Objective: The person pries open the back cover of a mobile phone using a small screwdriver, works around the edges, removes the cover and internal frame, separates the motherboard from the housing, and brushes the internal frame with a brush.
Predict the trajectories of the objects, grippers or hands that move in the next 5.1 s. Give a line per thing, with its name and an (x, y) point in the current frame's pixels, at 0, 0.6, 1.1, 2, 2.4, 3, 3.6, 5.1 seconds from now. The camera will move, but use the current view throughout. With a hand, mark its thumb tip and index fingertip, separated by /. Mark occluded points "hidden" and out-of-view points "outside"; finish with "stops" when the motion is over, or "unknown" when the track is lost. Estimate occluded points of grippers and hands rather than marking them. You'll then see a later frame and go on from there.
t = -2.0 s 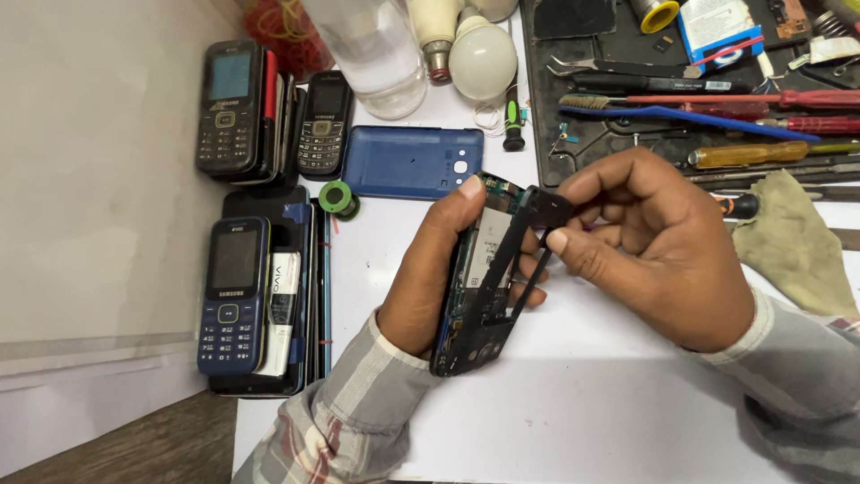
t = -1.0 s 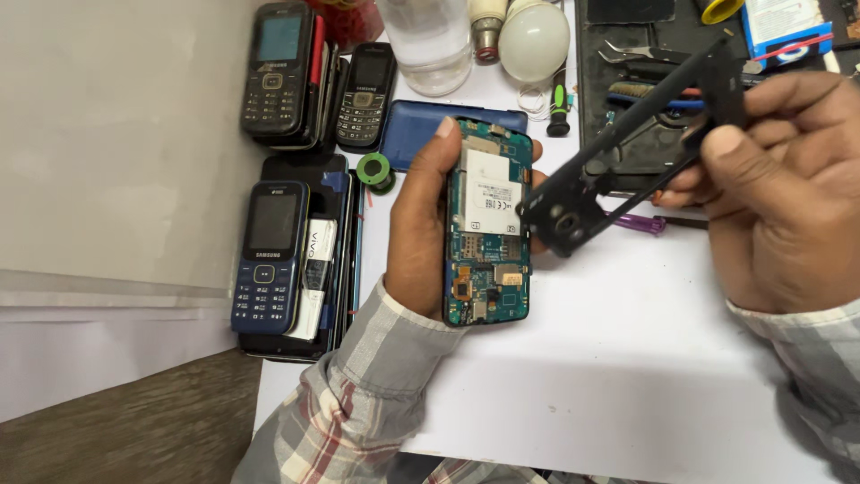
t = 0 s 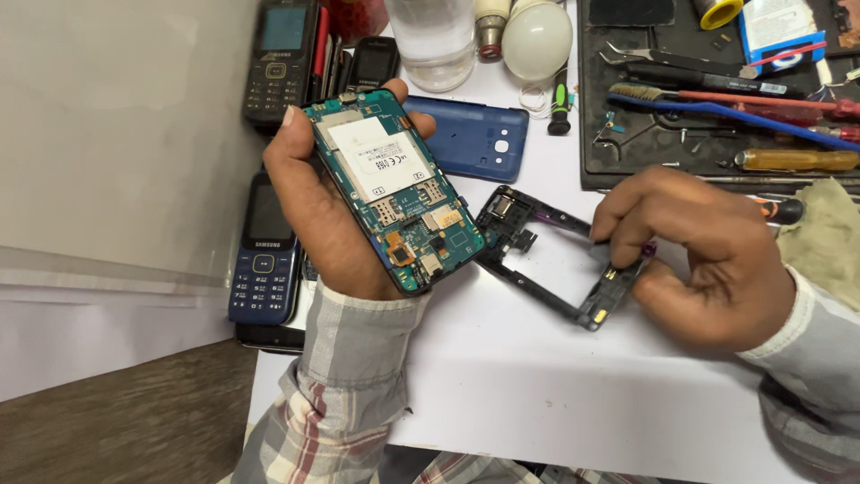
phone body with green circuit board: (394, 191) (500, 218) (519, 215) (604, 143) (597, 148) (586, 144) (565, 149) (573, 150)
black phone inner frame: (560, 255) (539, 289) stops
left hand: (281, 117)/(376, 93) (424, 135)/(472, 114) (476, 160)/(492, 129) (427, 140)/(437, 118) (445, 143)/(452, 122) (465, 145)/(466, 129) (380, 128)/(400, 121) (398, 137)/(406, 143)
right hand: (650, 275)/(634, 263) (576, 314)/(584, 192) (571, 305)/(585, 170) (626, 206)/(683, 119) (618, 216)/(669, 136) (618, 217)/(624, 195) (574, 224)/(580, 209) (605, 196)/(628, 113)

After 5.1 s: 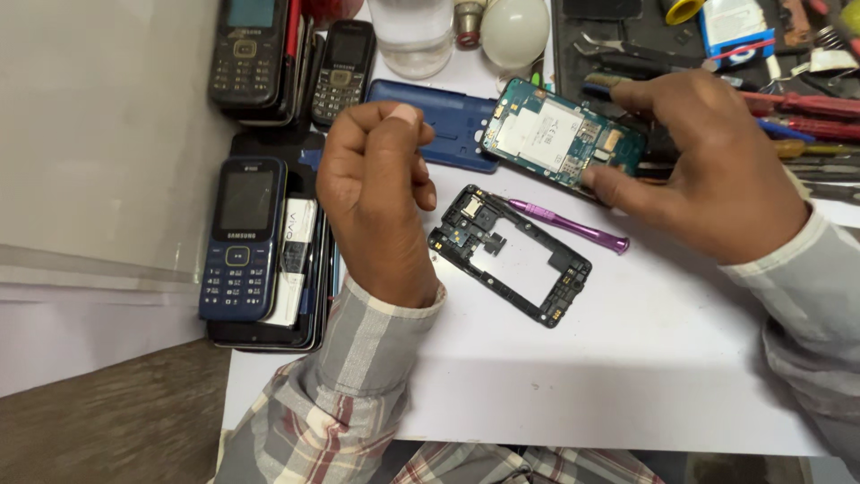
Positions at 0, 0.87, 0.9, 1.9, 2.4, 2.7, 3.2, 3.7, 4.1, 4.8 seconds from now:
phone body with green circuit board: (564, 138) (586, 146) stops
black phone inner frame: (509, 255) (536, 262) (537, 263) (545, 300) (542, 293) (544, 292) (542, 292) (553, 302) (561, 294) (538, 289)
purple screwdriver: (564, 223) (578, 225) (578, 227) (661, 221) (640, 234) (640, 239) (630, 242) (648, 257) (667, 248) (653, 219)
left hand: (408, 118)/(414, 125) (473, 276)/(509, 188) (475, 278)/(509, 190) (520, 348)/(512, 223) (523, 343)/(510, 211) (526, 343)/(510, 211) (525, 340)/(509, 210) (530, 347)/(520, 221) (525, 326)/(533, 285) (519, 291)/(512, 273)
right hand: (598, 182)/(621, 101) (598, 246)/(604, 225) (598, 247)/(606, 225) (665, 185)/(679, 178) (630, 211)/(607, 210) (601, 235)/(591, 233) (592, 239)/(582, 236) (582, 247)/(582, 251) (677, 211)/(642, 212) (713, 190)/(665, 188)

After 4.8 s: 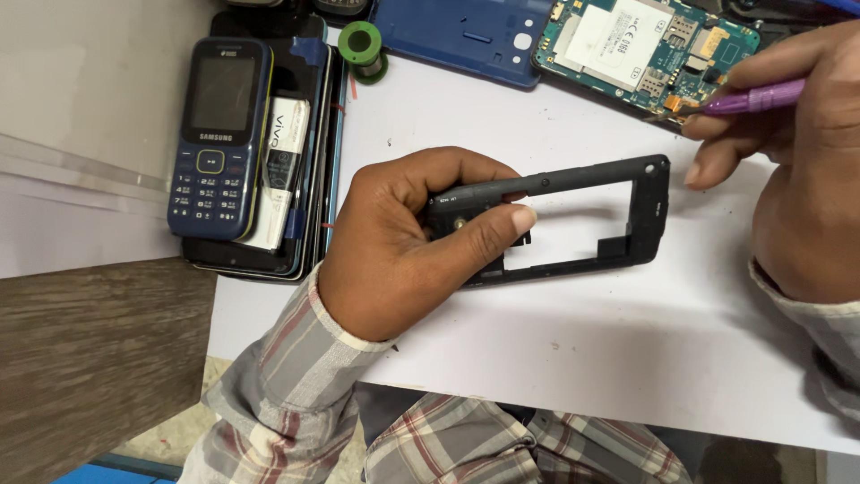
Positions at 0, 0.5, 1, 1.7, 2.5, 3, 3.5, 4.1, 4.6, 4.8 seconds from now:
black phone inner frame: (551, 222) (565, 202) (559, 222) (561, 214) (555, 214) stops
purple screwdriver: (759, 100) (777, 97) outside outside (775, 95) (789, 83) (792, 99) (770, 110) (781, 80) (779, 78)
left hand: (525, 222)/(520, 201) (520, 230)/(516, 200) (542, 295)/(551, 159) (531, 271)/(543, 127) (529, 277)/(530, 108) (532, 286)/(531, 99) (489, 274)/(527, 97) (394, 201)/(421, 104) (467, 241)/(475, 104) (502, 275)/(494, 120)
right hand: (849, 82)/(754, 96) (859, 79)/(764, 97) outside/(844, 82) outside/(845, 69) (800, 57)/(756, 77) (715, 75)/(704, 117) (743, 74)/(723, 118) (761, 78)/(742, 106) (780, 56)/(750, 66) (781, 56)/(748, 50)

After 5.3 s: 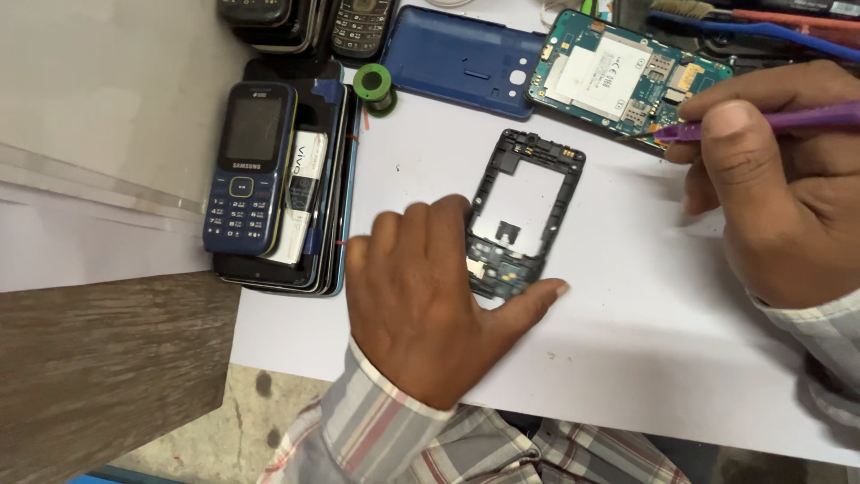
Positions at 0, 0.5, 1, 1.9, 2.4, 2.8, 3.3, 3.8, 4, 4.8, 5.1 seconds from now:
black phone inner frame: (519, 218) (563, 243) (549, 229) (545, 223) (547, 224) (547, 227) (549, 225) (549, 232) (549, 231) (539, 201) (531, 160)
purple screwdriver: (759, 125) (811, 124) (771, 113) (612, 165) (615, 148) (610, 161) (615, 151) (603, 161) (603, 158) (760, 80) (838, 49)
left hand: (555, 291)/(462, 215) (520, 276)/(623, 181) (550, 292)/(577, 163) (563, 287)/(549, 173) (563, 288)/(547, 175) (566, 292)/(547, 182) (566, 289)/(550, 181) (564, 294)/(551, 187) (565, 293)/(551, 187) (560, 259)/(538, 152) (547, 126)/(573, 112)
right hand: (726, 110)/(705, 105) (777, 105)/(746, 117) (770, 70)/(723, 128) (607, 199)/(592, 208) (621, 189)/(598, 204) (608, 197)/(591, 203) (616, 191)/(595, 206) (610, 197)/(590, 212) (609, 192)/(592, 209) (815, 40)/(718, 106) outside/(765, 78)

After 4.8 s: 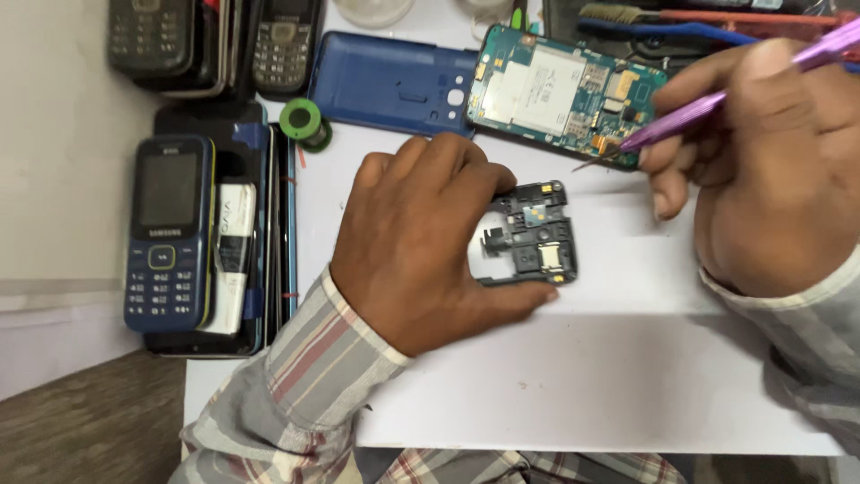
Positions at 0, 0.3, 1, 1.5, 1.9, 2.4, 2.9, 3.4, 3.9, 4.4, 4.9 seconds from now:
black phone inner frame: (508, 237) (496, 211) (483, 211) (494, 225) (515, 215) (507, 211) (508, 210) (507, 212) (507, 209) (502, 204) (498, 206)
purple screwdriver: (719, 101) (791, 63) (760, 77) (764, 143) (689, 185) (657, 181) (656, 180) (658, 201) (666, 229) (679, 214) (679, 205)
left hand: (538, 300)/(500, 189) (507, 193)/(532, 151) (408, 104)/(549, 158) (536, 205)/(513, 169) (488, 172)/(505, 167) (472, 158)/(494, 160) (473, 157)/(502, 162) (489, 176)/(504, 165) (492, 183)/(507, 169) (472, 154)/(495, 158) (461, 137)/(498, 149)
right hand: (772, 61)/(678, 126) (832, 23)/(721, 93) (768, 50)/(689, 92) (701, 120)/(725, 87) (632, 188)/(634, 155) (614, 181)/(632, 146) (610, 184)/(627, 150) (636, 189)/(627, 163) (616, 226)/(616, 194) (618, 214)/(636, 169) (621, 199)/(638, 161)

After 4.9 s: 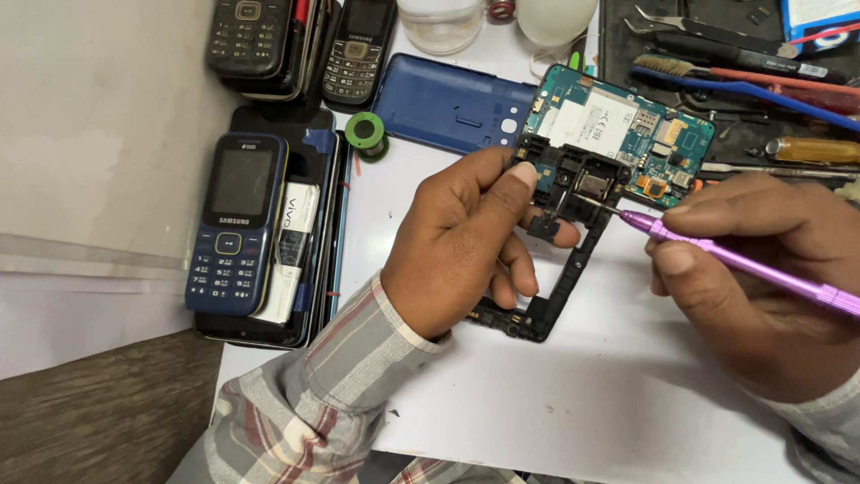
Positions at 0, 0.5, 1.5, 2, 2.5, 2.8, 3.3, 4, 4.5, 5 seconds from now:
black phone inner frame: (548, 239) (546, 241) (618, 292) (625, 291) (606, 285) (505, 226) (508, 251) (542, 271) (556, 270) (528, 280)
purple screwdriver: (732, 259) (756, 223) (766, 222) (768, 224) (765, 230) (628, 274) (615, 284) (605, 323) (658, 242) (658, 242)
blue toothbrush: (755, 90) (755, 90) (755, 90) (755, 90) (755, 90) (755, 90) (755, 90) (755, 100) (813, 60) (594, 221)
left hand: (523, 171)/(553, 185) (525, 174)/(554, 186) (532, 203)/(582, 184) (548, 217)/(589, 193) (538, 200)/(574, 185) (465, 144)/(489, 130) (494, 160)/(513, 161) (568, 332)/(543, 218) (579, 328)/(577, 197) (545, 342)/(540, 228)
right hand: (672, 246)/(693, 213) (713, 211)/(740, 169) (689, 211)/(691, 179) (689, 204)/(703, 176) (687, 212)/(698, 176) (617, 275)/(581, 240) (629, 290)/(559, 249) (823, 139)/(827, 108) (845, 113)/outside (629, 239)/(597, 202)

